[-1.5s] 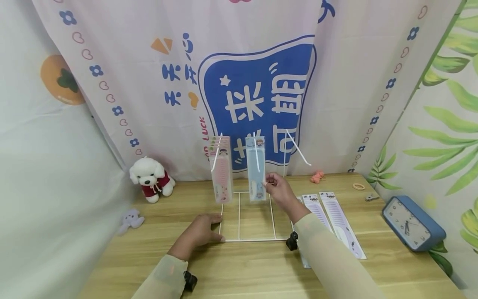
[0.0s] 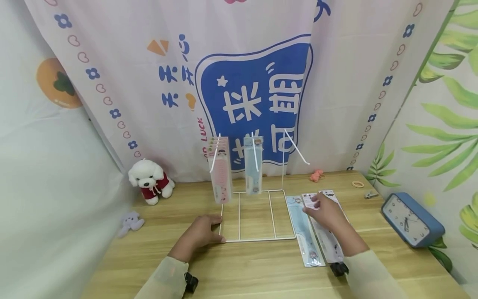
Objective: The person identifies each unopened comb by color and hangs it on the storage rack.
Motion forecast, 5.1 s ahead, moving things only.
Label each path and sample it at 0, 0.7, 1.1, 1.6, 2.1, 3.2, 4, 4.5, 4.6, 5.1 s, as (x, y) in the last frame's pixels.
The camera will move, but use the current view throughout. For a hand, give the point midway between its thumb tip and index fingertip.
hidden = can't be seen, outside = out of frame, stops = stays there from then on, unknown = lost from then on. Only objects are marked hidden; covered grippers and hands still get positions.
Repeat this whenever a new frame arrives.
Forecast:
packaged purple comb: (336, 209) (339, 221) (340, 220) (341, 203) (331, 188) (305, 195) (291, 171) (288, 165) (287, 164) (284, 162)
right hand: (301, 204) (338, 226) (345, 224) (344, 205) (330, 200) (302, 208) (291, 181) (288, 175) (287, 174) (283, 172)

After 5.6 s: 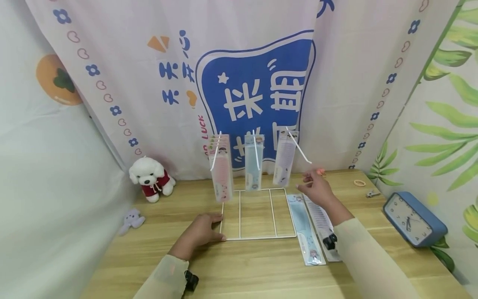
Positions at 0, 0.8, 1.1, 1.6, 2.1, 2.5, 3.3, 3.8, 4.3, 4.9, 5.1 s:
packaged purple comb: (321, 223) (331, 226) (333, 225) (342, 220) (340, 193) (324, 199) (308, 197) (303, 192) (292, 172) (288, 165) (287, 165)
right hand: (294, 180) (330, 226) (334, 225) (339, 213) (338, 203) (319, 208) (306, 207) (303, 200) (293, 181) (289, 175) (288, 174)

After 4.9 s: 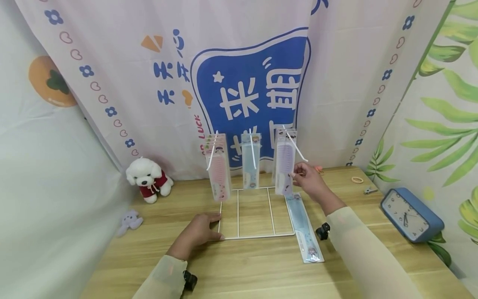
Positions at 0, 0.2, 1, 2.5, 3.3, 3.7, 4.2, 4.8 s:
packaged blue comb: (303, 227) (303, 227) (303, 227) (317, 229) (332, 203) (335, 195) (320, 199) (270, 205)
right hand: (286, 173) (286, 173) (288, 173) (312, 222) (327, 198) (330, 197) (315, 203) (270, 207)

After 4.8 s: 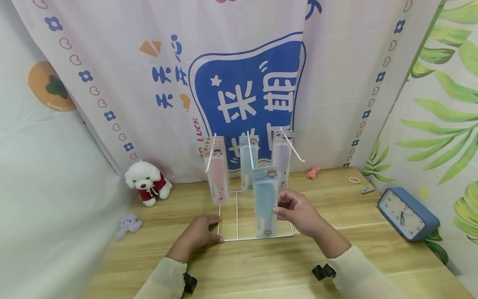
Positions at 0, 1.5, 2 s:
packaged blue comb: (266, 202) (254, 186) (252, 174)
right hand: (269, 208) (256, 190) (253, 175)

